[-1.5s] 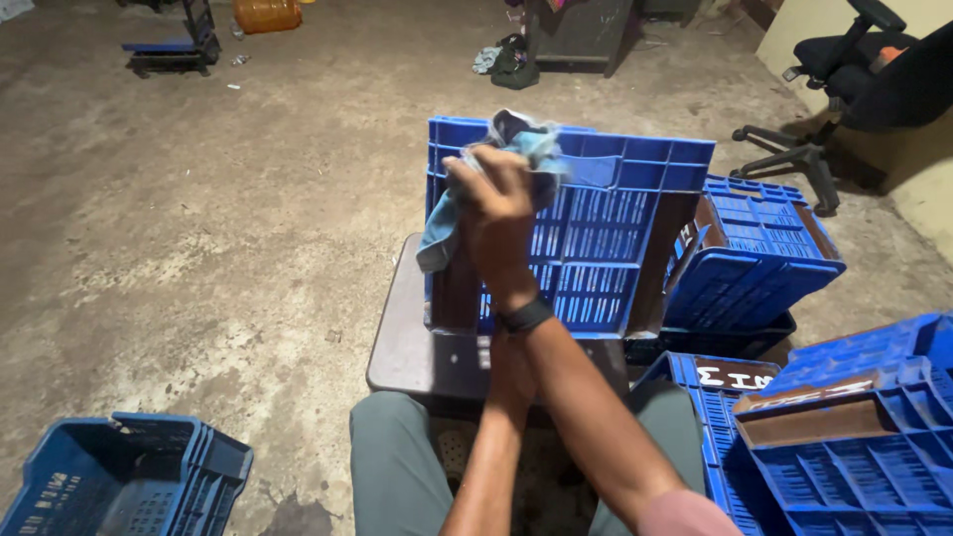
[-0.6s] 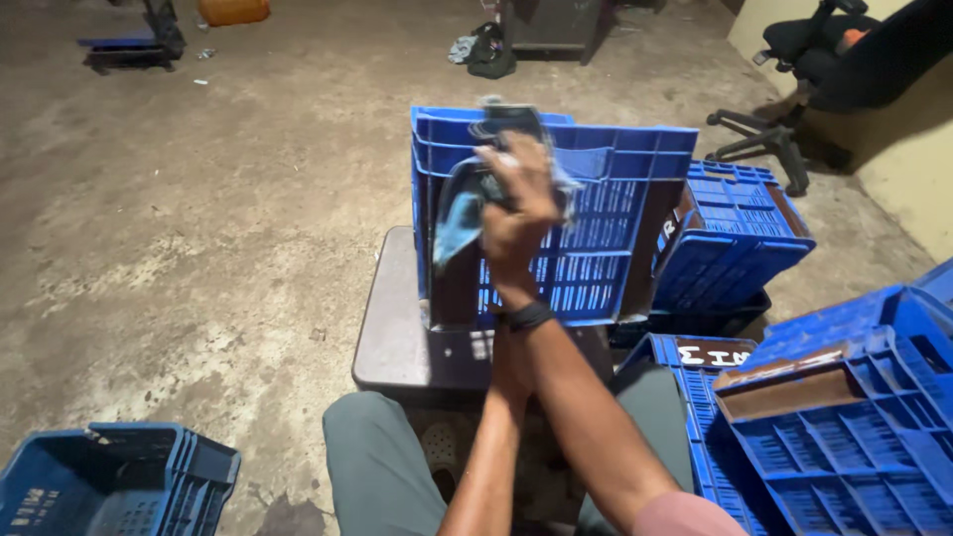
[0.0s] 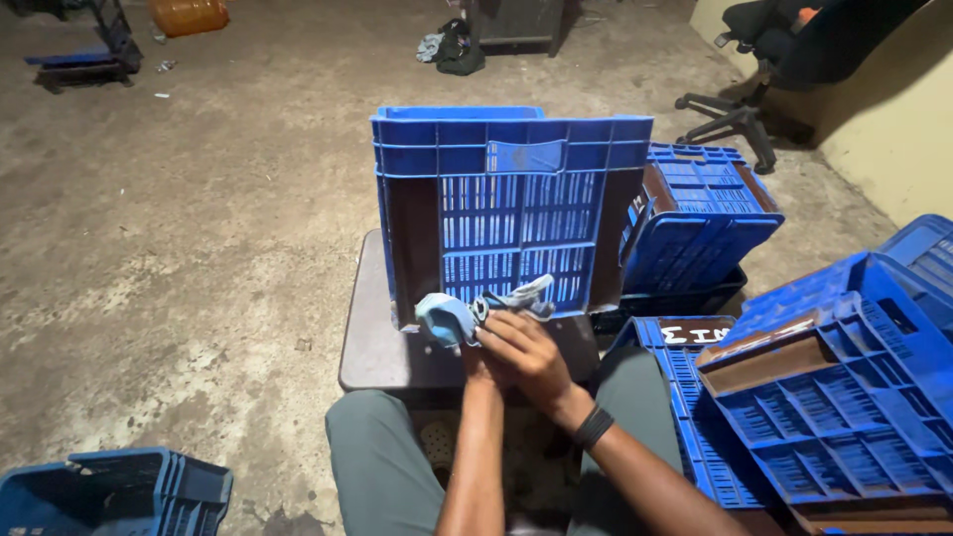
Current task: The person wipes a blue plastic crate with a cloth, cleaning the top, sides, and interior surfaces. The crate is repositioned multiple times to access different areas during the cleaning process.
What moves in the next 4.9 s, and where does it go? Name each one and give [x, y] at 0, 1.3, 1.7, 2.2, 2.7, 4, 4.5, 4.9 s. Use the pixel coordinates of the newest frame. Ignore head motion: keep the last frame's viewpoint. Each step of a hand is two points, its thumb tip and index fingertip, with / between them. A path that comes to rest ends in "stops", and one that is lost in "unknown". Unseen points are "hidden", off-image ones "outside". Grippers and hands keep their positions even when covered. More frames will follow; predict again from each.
blue plastic crate with brown corners: [506, 217] [492, 219] [480, 225] [476, 223] [478, 214] [520, 190] [515, 194] [505, 182]
light blue cloth: [476, 313] [537, 194] [481, 327] [542, 193] [534, 304] [466, 186] [478, 269] [405, 158]
left hand: [465, 309]/[497, 294] [418, 309]/[461, 276] [411, 323]/[459, 288] [400, 314]/[441, 275] [402, 307]/[445, 268] [442, 297]/[497, 260] [435, 308]/[482, 269] [424, 307]/[470, 264]
right hand: [491, 345]/[481, 324] [555, 204]/[554, 179] [511, 361]/[490, 342] [565, 196]/[572, 170] [562, 298]/[566, 272] [456, 215]/[440, 191] [504, 297]/[485, 269] [437, 145]/[450, 125]

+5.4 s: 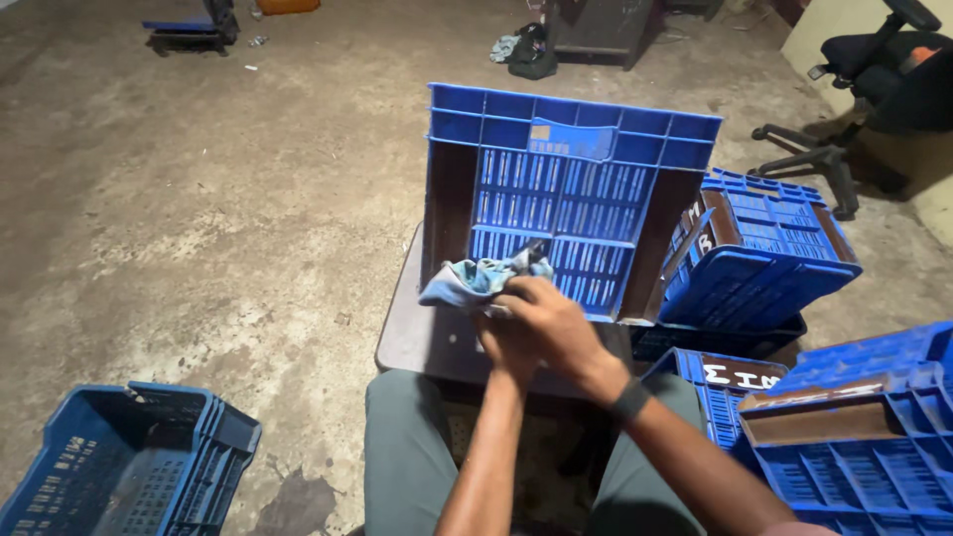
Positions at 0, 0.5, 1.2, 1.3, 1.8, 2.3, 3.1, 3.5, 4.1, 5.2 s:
blue plastic crate with brown corners: [561, 205] [572, 221] [575, 219] [586, 209] [581, 206] [565, 200] [548, 204] [549, 213] [566, 212] [577, 242]
light blue cloth: [481, 280] [599, 176] [453, 271] [469, 239] [495, 306] [576, 216] [657, 193] [634, 260] [485, 116] [558, 250]
left hand: [492, 300]/[518, 278] [481, 304]/[518, 279] [481, 318]/[513, 286] [483, 311]/[525, 282] [488, 311]/[518, 285] [464, 302]/[507, 268] [459, 304]/[501, 271] [462, 302]/[501, 270] [478, 306]/[527, 282] [496, 338]/[532, 311]
right hand: [515, 319]/[499, 298] [626, 170]/[636, 135] [476, 289]/[461, 281] [486, 233]/[475, 223] [522, 335]/[515, 316] [619, 232]/[615, 218] [675, 243]/[679, 233] [668, 291]/[671, 278] [474, 150]/[455, 114] [580, 244]/[602, 218]

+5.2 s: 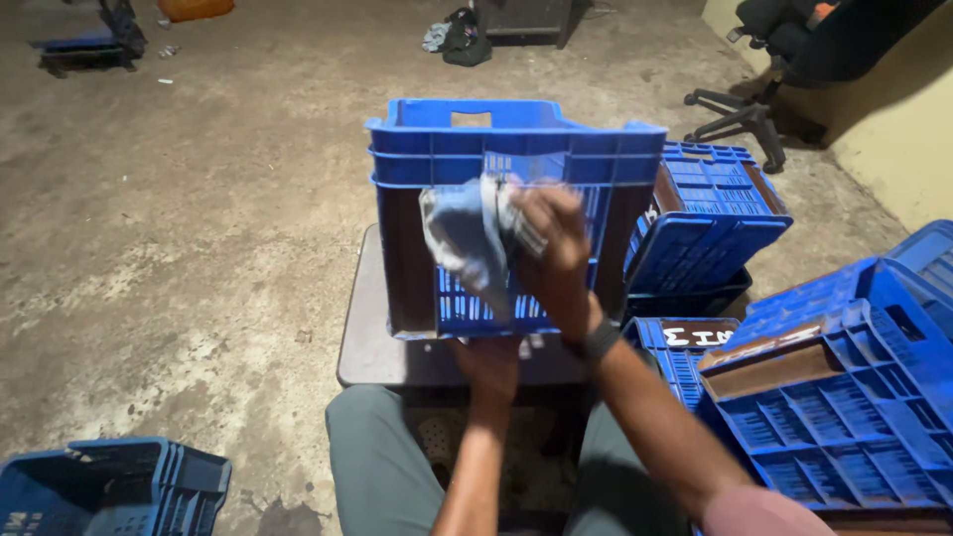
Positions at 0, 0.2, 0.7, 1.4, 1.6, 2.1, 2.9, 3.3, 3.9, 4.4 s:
blue plastic crate with brown corners: [511, 223] [529, 230] [577, 262] [520, 295] [436, 256] [428, 180] [476, 180] [466, 172] [481, 170] [496, 176]
light blue cloth: [476, 234] [443, 146] [789, 106] [733, 100] [757, 120] [635, 135] [608, 194] [574, 295] [579, 142] [471, 257]
left hand: [443, 330]/[477, 298] [451, 338]/[491, 302] [439, 355]/[463, 349] [379, 417]/[397, 391] [389, 356]/[398, 328] [445, 277]/[432, 256] [489, 286]/[488, 281] [443, 272]/[449, 255] [461, 274]/[470, 262] [493, 289]/[478, 259]
right hand: [498, 225]/[514, 196] [462, 132]/[480, 107] [555, 143]/[590, 144] [697, 43]/[664, 41] [839, 20]/[778, 9] [586, 163]/[596, 153] [606, 245]/[611, 219] [577, 281]/[579, 254] [574, 222]/[584, 198] [489, 299]/[489, 266]

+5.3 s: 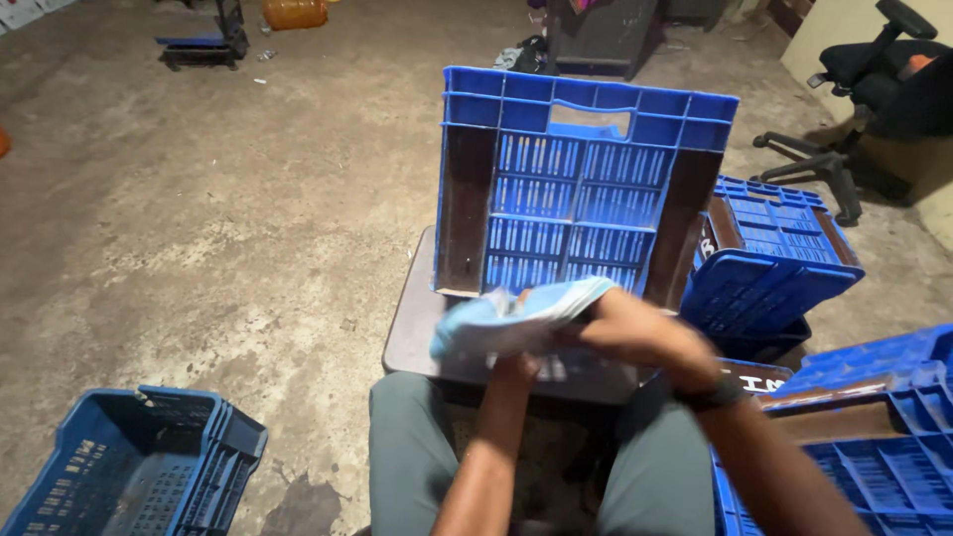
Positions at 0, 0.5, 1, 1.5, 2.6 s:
light blue cloth: [514, 319] [500, 163] [459, 236] [492, 109] [492, 252]
left hand: [528, 301]/[543, 290] [531, 288]/[542, 281] [520, 284]/[528, 267] [536, 285]/[541, 279] [481, 282]/[525, 255]
right hand: [557, 322]/[541, 306] [532, 169]/[539, 131] [475, 254]/[474, 239] [503, 147]/[512, 127] [521, 280]/[509, 279]

